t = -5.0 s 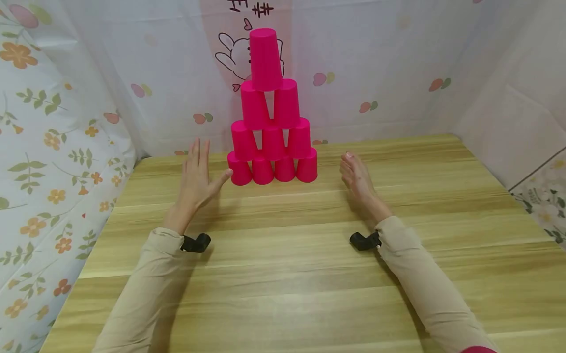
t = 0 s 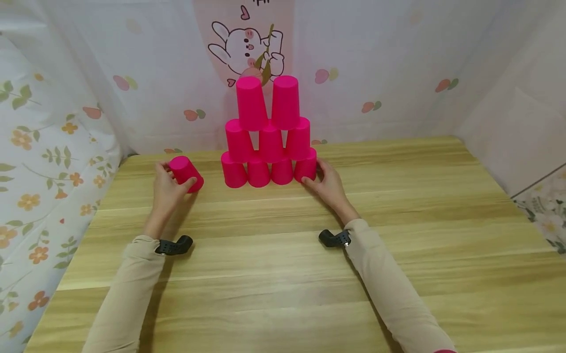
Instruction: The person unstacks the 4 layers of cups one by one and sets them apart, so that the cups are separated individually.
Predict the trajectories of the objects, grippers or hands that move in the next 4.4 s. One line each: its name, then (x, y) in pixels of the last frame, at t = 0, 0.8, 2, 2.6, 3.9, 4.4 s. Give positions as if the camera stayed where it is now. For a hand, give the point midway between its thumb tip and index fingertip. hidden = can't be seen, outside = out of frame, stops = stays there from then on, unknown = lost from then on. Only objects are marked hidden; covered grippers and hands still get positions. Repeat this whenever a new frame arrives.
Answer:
pink plastic cup: (252, 103) (252, 103) (254, 103) (232, 97) (147, 148) (138, 165)
left hand: (184, 170) (196, 134) (253, 98) (230, 92) (140, 141) (127, 159)

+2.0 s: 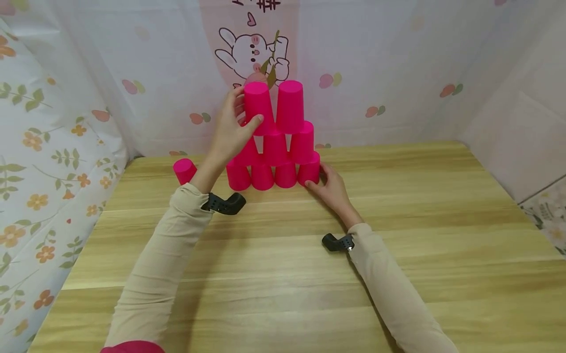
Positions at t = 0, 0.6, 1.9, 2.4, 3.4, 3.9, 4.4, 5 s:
pink plastic cup: (259, 107) (238, 101) (154, 149) (144, 167) (166, 189) stops
left hand: (258, 102) (236, 96) (147, 143) (134, 160) (159, 184) (163, 185) (157, 164) (224, 138)

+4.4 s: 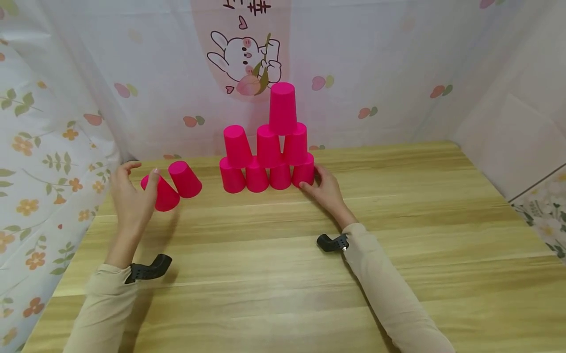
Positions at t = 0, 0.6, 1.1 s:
left hand: (149, 166) (216, 140) (259, 109)

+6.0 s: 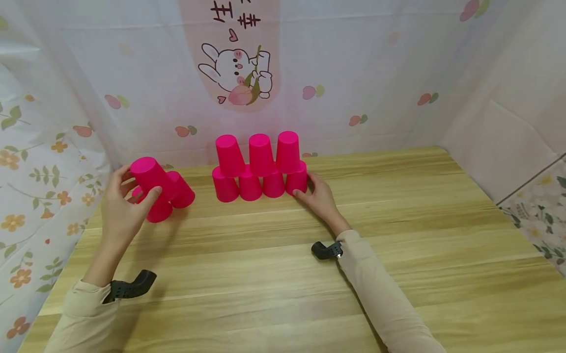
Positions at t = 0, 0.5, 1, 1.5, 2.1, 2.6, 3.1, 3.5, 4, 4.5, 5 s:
pink plastic cup: (180, 190) (180, 190) (180, 190) (180, 190) (182, 187) (187, 181) (189, 177) stops
pink plastic cup: (155, 207) (155, 207) (155, 207) (155, 207) (137, 190) stops
pink plastic cup: (154, 180) (148, 200) (128, 199) (135, 202) (157, 199) (163, 196) (163, 193) (164, 190) stops
left hand: (149, 177) (143, 196) (128, 197) (134, 198) (151, 196) (156, 194) (158, 191) (160, 187) (159, 185) (164, 174) (202, 160)

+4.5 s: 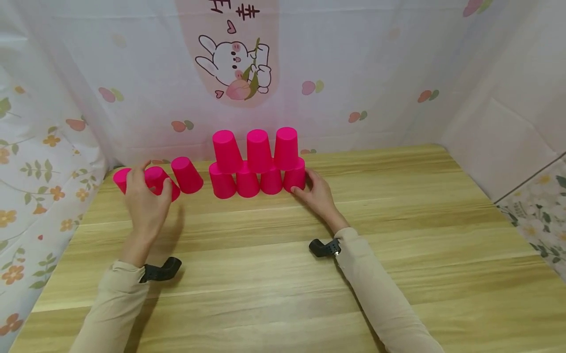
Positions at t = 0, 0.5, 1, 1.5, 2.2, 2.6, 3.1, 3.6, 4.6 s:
pink plastic cup: (227, 151) (227, 151) (227, 151) (227, 151) (227, 151) (226, 151) (220, 153) (205, 158) (141, 203)
left hand: (160, 170) (199, 156) (223, 148) (229, 148) (229, 148) (227, 148) (220, 150) (205, 155) (140, 201)

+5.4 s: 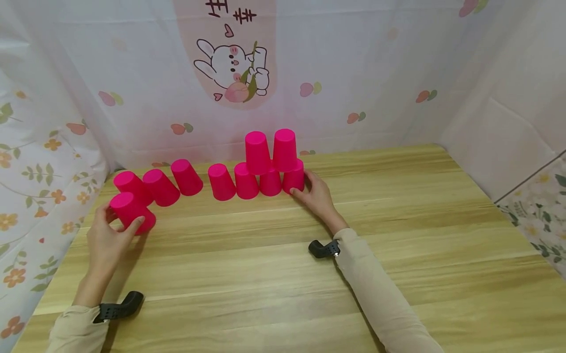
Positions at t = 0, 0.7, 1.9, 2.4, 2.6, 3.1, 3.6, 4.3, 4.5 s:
pink plastic cup: (257, 153) (257, 153) (257, 153) (257, 153) (257, 153) (258, 152) (257, 152) (231, 158) (218, 163)
left hand: (128, 209) (128, 211) (163, 163) (228, 158) (242, 151) (256, 145) (256, 146) (226, 151) (212, 158)

